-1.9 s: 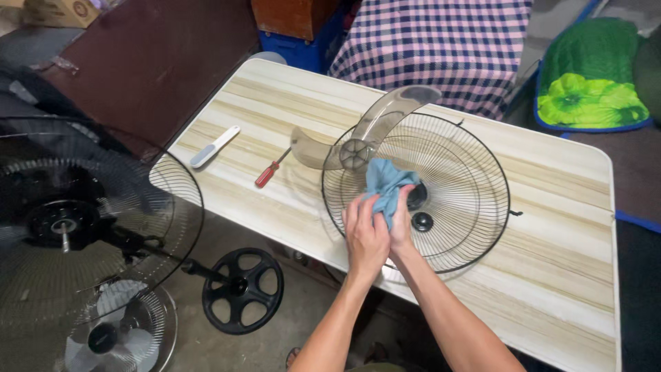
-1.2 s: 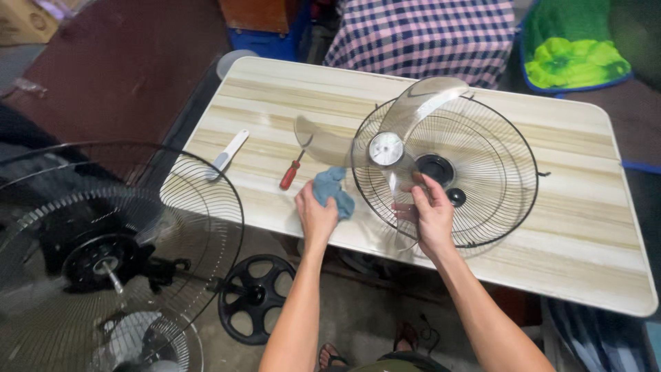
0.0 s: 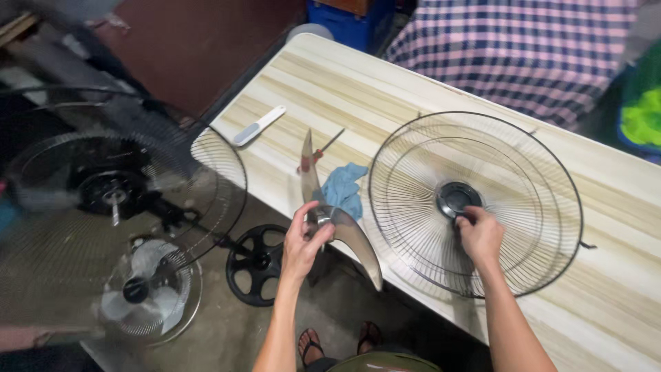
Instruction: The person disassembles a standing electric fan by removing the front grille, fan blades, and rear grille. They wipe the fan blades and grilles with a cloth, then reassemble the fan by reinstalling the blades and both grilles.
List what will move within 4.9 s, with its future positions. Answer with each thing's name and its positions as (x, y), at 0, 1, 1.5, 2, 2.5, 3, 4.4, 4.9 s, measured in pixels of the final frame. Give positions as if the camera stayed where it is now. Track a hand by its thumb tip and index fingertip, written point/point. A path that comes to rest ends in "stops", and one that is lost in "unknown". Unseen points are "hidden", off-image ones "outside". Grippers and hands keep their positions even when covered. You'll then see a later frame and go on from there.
translucent three-blade fan propeller: (321, 220) (97, 265) (108, 237) (97, 225) (97, 218) (101, 207) (109, 199) (125, 200)
round black blade locking cap: (466, 218) (247, 208) (250, 189) (248, 179) (246, 172) (246, 172) (237, 198) (126, 219)
black standing fan with rear grille: (114, 192) (114, 192) (114, 192) (102, 179) (101, 181) (98, 179) (105, 174) (105, 174)
left hand: (330, 227)/(318, 201) (93, 291)/(54, 268) (140, 230)/(74, 233) (125, 214)/(67, 231) (117, 203)/(73, 227) (130, 221)/(89, 199) (126, 216)/(74, 210) (117, 223)/(98, 216)
right hand: (459, 217)/(466, 208) (242, 190)/(240, 185) (240, 175)/(245, 161) (237, 167)/(239, 163) (234, 169)/(232, 155) (237, 170)/(235, 156) (241, 183)/(232, 179) (151, 204)/(134, 202)

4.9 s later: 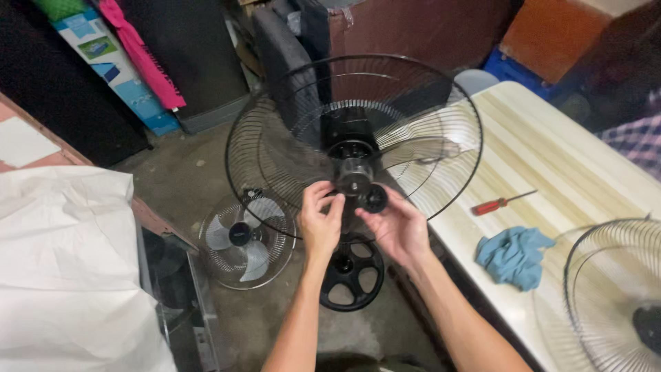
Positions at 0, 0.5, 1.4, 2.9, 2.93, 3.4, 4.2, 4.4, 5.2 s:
translucent three-blade fan propeller: (354, 178) (350, 168) (347, 166) (350, 174) (350, 174) (342, 174) stops
round black blade locking cap: (374, 198) (357, 182) (348, 182) (350, 185) (349, 186) (328, 197) (341, 193) (342, 190) (341, 187)
left hand: (340, 194)/(326, 182) (331, 188)/(329, 176) (353, 193)/(347, 176) (355, 199)/(349, 186) (353, 199)/(346, 186) (334, 209)/(320, 191) (347, 202)/(329, 191) (350, 194)/(332, 185) (351, 187)/(333, 189)
right hand: (392, 194)/(373, 185) (351, 198)/(366, 183) (354, 200)/(357, 176) (376, 194)/(379, 168) (376, 192)/(378, 168) (377, 180)/(371, 170) (375, 177)/(369, 168) (375, 177)/(370, 168) (369, 211)/(371, 195)

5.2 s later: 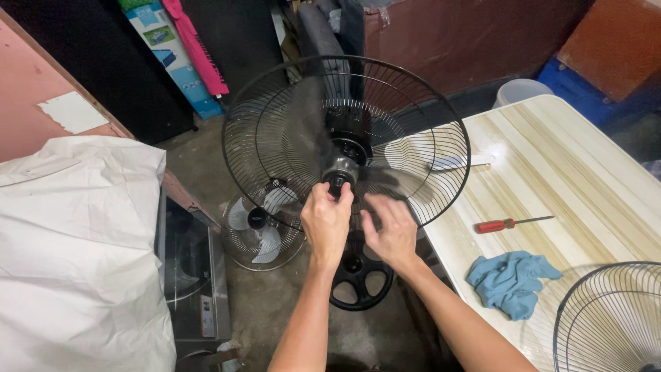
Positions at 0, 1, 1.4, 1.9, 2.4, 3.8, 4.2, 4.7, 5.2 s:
blue cleaning cloth: (510, 282) (510, 282) (510, 282) (510, 282) (510, 282) (510, 282) (514, 260) (395, 245) (393, 216)
left hand: (347, 185)/(329, 185) (349, 187)/(333, 190) (350, 187)/(332, 188) (341, 182)/(334, 196) (345, 206)/(331, 198) (360, 194)/(343, 205) (403, 238)/(391, 249) (391, 233)/(381, 221) (394, 217)/(389, 204)
right hand: (365, 211)/(367, 195) (363, 203)/(379, 171) (352, 230)/(368, 192) (373, 202)/(373, 194) (370, 202)/(381, 173) (386, 197)/(405, 164) (484, 274)/(496, 262) (429, 220)/(430, 212) (428, 199)/(410, 199)

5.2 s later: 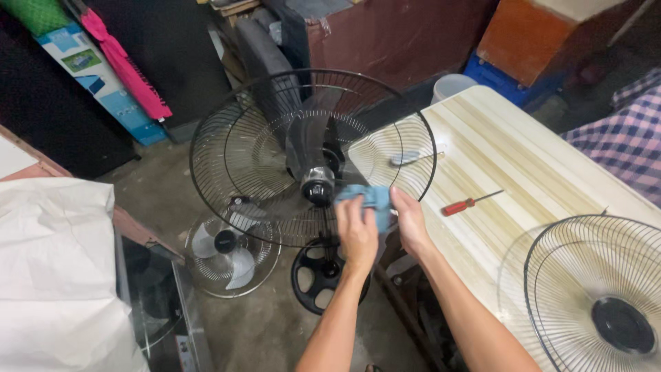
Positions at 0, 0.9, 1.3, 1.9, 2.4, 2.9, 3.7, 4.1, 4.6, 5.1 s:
blue cleaning cloth: (367, 207) (279, 185) (286, 193) (284, 208) (259, 171) (264, 149) (333, 139) (292, 135) (280, 116) (277, 113)
left hand: (367, 209)/(361, 197) (298, 202)/(281, 187) (303, 205)/(287, 179) (296, 213)/(292, 194) (280, 166)/(261, 150) (300, 127)/(292, 121) (289, 163)/(285, 159) (298, 169)/(295, 173) stops
right hand: (396, 189)/(379, 191) (355, 182)/(357, 177) (360, 181)/(362, 175) (359, 179)/(361, 172) (340, 176)/(347, 173) (342, 181)/(348, 183) (352, 150)/(364, 141) (298, 125)/(304, 112) (289, 118)/(303, 101) (294, 105)/(300, 98)

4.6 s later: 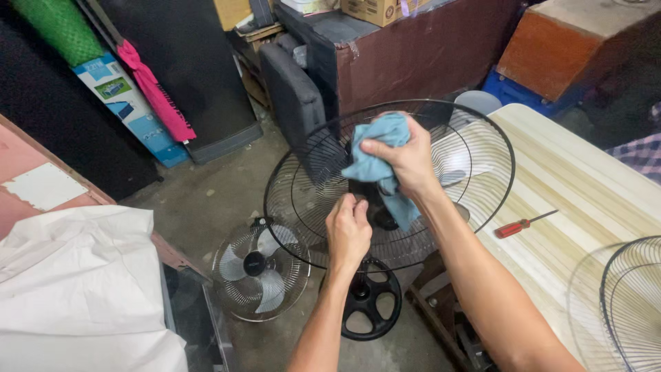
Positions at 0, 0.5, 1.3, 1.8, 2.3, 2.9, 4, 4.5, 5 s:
blue cleaning cloth: (380, 157) (377, 156) (436, 215) (429, 235) (381, 238) (384, 237) (330, 259) (314, 267) (330, 255)
black standing fan with rear grille: (387, 183) (387, 183) (387, 183) (387, 183) (387, 183) (387, 183) (361, 182) (374, 180) (374, 180)
left hand: (360, 198)/(357, 200) (363, 200)/(358, 204) (360, 198)/(356, 201) (353, 201)/(349, 204) (346, 202)/(342, 208) (348, 210)/(348, 212) (311, 256)/(309, 245) (284, 270)/(283, 262) (327, 261)/(322, 238)
right hand: (360, 150)/(371, 132) (364, 137)/(368, 129) (432, 216)/(430, 206) (451, 222)/(432, 216) (372, 239)/(370, 233) (369, 237)/(372, 231) (431, 234)/(426, 236) (406, 266)/(407, 278) (341, 257)/(333, 254)

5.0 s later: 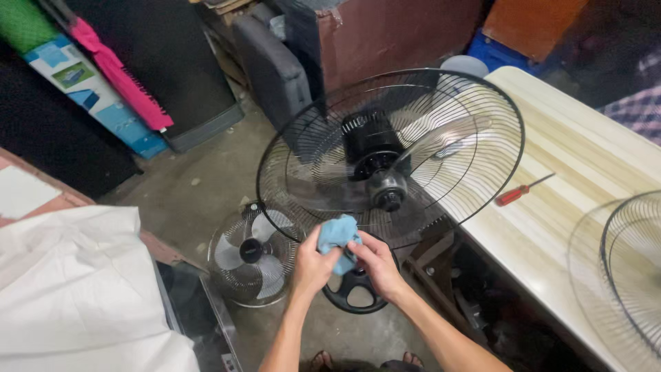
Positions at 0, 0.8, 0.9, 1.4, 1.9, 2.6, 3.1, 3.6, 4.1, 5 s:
blue cleaning cloth: (339, 240) (322, 215) (327, 224) (324, 220) (321, 232) (323, 148) (311, 191) (338, 249) (358, 239) (465, 141)
black standing fan with rear grille: (380, 163) (401, 167) (405, 164) (403, 163) (395, 162) (388, 164) (389, 174) (398, 172) (399, 169) (368, 175)
left hand: (337, 246)/(329, 223) (308, 203)/(322, 205) (310, 203)/(325, 201) (310, 204)/(323, 202) (303, 215)/(319, 214) (318, 130)/(334, 136) (298, 206)/(311, 207) (334, 257)/(336, 236) (327, 243)/(330, 245) (305, 231)/(310, 233)
right hand: (350, 242)/(341, 238) (363, 246)/(372, 248) (367, 245)/(374, 248) (363, 241)/(370, 246) (360, 239)/(359, 245) (356, 244)/(361, 250) (356, 247)/(365, 255) (349, 242)/(342, 234) (410, 248)/(371, 226) (493, 140)/(477, 132)

